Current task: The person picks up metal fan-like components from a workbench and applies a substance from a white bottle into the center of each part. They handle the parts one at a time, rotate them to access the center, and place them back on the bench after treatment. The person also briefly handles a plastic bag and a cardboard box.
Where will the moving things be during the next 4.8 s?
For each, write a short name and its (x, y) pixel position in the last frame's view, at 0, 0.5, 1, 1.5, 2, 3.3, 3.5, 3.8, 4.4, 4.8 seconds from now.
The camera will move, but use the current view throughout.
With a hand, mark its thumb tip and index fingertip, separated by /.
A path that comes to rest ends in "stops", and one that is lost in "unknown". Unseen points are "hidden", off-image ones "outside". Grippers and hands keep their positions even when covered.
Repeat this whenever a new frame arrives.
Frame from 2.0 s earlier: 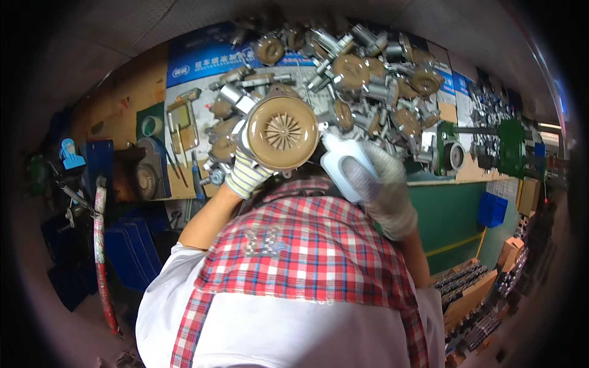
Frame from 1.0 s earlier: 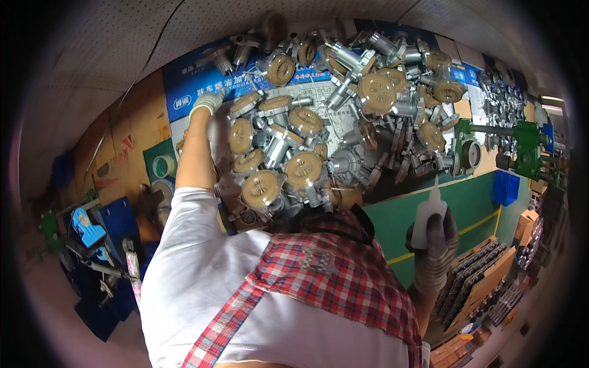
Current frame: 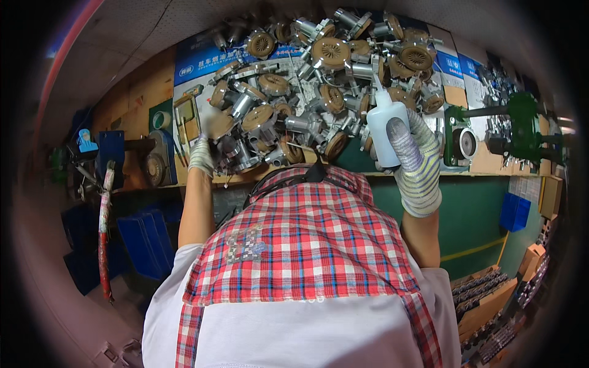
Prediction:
white squeeze bottle: (387, 131) (365, 139) (296, 147) (286, 139) (274, 131) (332, 129) (358, 135) (434, 209) (490, 276) (511, 279)
metal housing with tan fan wheel: (220, 126) (217, 122) (247, 118) (241, 111) (237, 106) (217, 56) (210, 53) hidden hidden hidden
left hand: (209, 127)/(217, 127) (187, 129)/(200, 119) (223, 121)/(226, 113) (220, 115)/(223, 108) (217, 109)/(224, 104) (204, 55)/(212, 60) (202, 60)/(203, 65) (173, 50)/(183, 45) (494, 223)/(497, 216) (528, 224)/(527, 220)
right hand: (393, 119)/(380, 109) (363, 132)/(355, 117) (284, 147)/(288, 135) (272, 137)/(279, 129) (262, 126)/(272, 120) (319, 128)/(333, 122) (344, 135)/(350, 125) (424, 210)/(433, 190) (494, 273)/(491, 267) (514, 275)/(511, 273)

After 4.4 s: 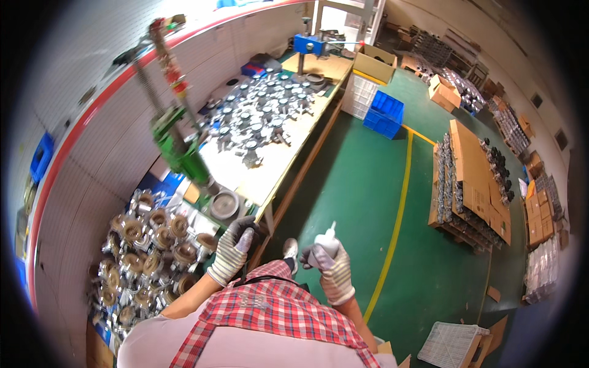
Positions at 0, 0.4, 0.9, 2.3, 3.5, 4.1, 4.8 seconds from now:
white squeeze bottle: (325, 247) (398, 172) (416, 122) (398, 47) (352, 28) (351, 35) (355, 34)
clear bubble-wrap bag: hidden (325, 41) (325, 41) (325, 41) (328, 33) (339, 34) (344, 34)
left hand: (251, 232)/(253, 219) (331, 136)/(332, 134) (368, 102)/(368, 102) (370, 53)/(369, 54) (334, 30)/(333, 33) (347, 29)/(343, 31) (342, 30)/(340, 30)
right hand: (318, 244)/(316, 242) (395, 166)/(394, 168) (413, 117)/(412, 122) (395, 46)/(395, 48) (351, 26)/(349, 30) (351, 33)/(349, 36) (353, 33)/(353, 36)

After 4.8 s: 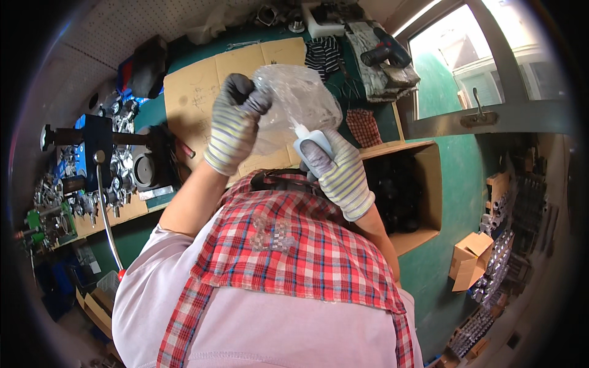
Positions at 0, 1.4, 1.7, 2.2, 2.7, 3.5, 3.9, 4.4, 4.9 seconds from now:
white squeeze bottle: (313, 149) (310, 145) (315, 145) (325, 140) (325, 136) (323, 139) (319, 142) (285, 203) (205, 328)
clear bubble-wrap bag: (293, 106) (273, 139) (277, 136) (274, 96) (276, 91) (255, 111) stops
left hand: (270, 94)/(254, 93) (276, 111)/(274, 109) (271, 109)/(275, 107) (257, 56)/(257, 51) (261, 77)/(255, 54) (264, 89)/(263, 66) (260, 97)/(259, 75) (208, 184)/(199, 168) (164, 290)/(155, 284)
right hand: (302, 143)/(306, 145) (298, 145)/(312, 135) (303, 143)/(316, 133) (315, 138)/(323, 132) (313, 138)/(326, 127) (310, 137)/(317, 127) (307, 141)/(311, 131) (276, 205)/(273, 194) (208, 334)/(187, 327)

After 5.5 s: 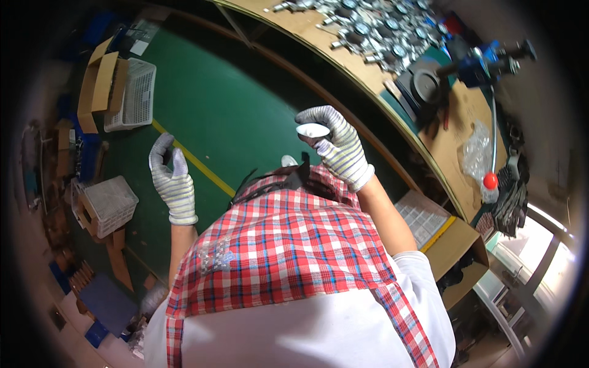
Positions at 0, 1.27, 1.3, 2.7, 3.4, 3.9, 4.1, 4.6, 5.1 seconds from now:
white squeeze bottle: (313, 132) outside outside hidden hidden hidden hidden hidden hidden
left hand: (178, 149)/(171, 137) (84, 46)/(84, 47) (85, 42)/(86, 43) unknown
right hand: (303, 135)/(303, 120) outside outside unknown

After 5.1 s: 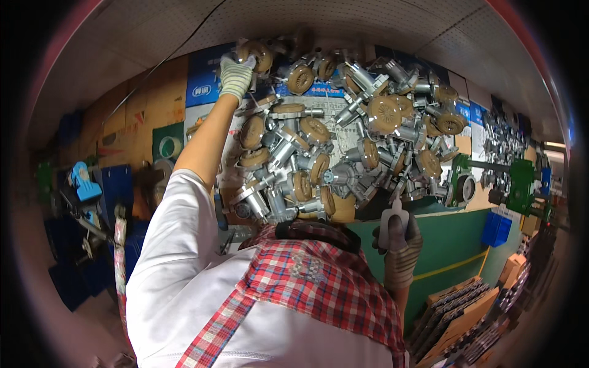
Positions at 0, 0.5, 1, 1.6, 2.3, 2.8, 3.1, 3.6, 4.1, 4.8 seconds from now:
white squeeze bottle: (393, 227) (396, 241) (408, 235) (439, 238) (382, 249) (369, 242) (362, 238) (385, 225) (423, 246) (440, 253)
metal housing with tan fan wheel: (252, 57) (293, 31) hidden hidden hidden hidden hidden hidden (291, 31) hidden
metal housing with tan fan wheel: (320, 170) (320, 170) (320, 170) (342, 168) (333, 197) (331, 199) (327, 194) (312, 172) (325, 41) hidden
left hand: (256, 56)/(234, 56) (300, 27)/(287, 25) (313, 177)/(297, 155) (329, 175)/(333, 159) (336, 214)/(329, 180) (327, 205)/(335, 176) (317, 194)/(332, 174) (307, 172)/(323, 159) (339, 56)/(319, 51) (366, 196)/(357, 173)
right hand: (399, 214)/(391, 214) (405, 231)/(396, 233) (412, 228)/(404, 222) (444, 231)/(434, 224) (375, 253)/(375, 234) (361, 247)/(364, 229) (355, 240)/(358, 226) (385, 219)/(376, 211) (433, 236)/(422, 235) (446, 246)/(437, 241)

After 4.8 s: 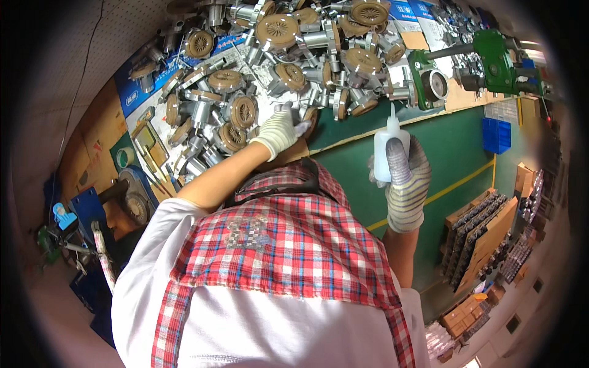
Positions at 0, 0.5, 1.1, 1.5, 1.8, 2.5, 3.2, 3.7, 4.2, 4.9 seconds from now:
white squeeze bottle: (391, 152) (409, 174) (411, 176) (417, 175) (409, 164) (360, 165) (269, 172) (258, 169) (252, 164) (306, 121)
metal housing with tan fan wheel: (306, 121) (301, 134) (318, 134) (306, 112) stops
metal housing with tan fan wheel: (265, 143) (265, 143) (265, 143) (265, 143) (265, 143) (259, 143) (220, 154) (218, 151) (216, 143) (187, 94)
left hand: (305, 122)/(288, 103) (284, 117)/(289, 119) (293, 110)/(297, 113) (302, 104)/(290, 108) (283, 114)/(270, 111) (252, 141)/(240, 138) (215, 163)/(203, 147) (212, 160)/(203, 147) (211, 155)/(203, 141) (181, 104)/(181, 95)
right hand: (393, 137)/(384, 138) (413, 162)/(403, 158) (413, 166)/(404, 162) (422, 162)/(414, 161) (412, 152)/(403, 150) (355, 156)/(350, 154) (254, 181)/(261, 157) (243, 176)/(253, 160) (238, 168)/(249, 155) (298, 106)/(298, 107)

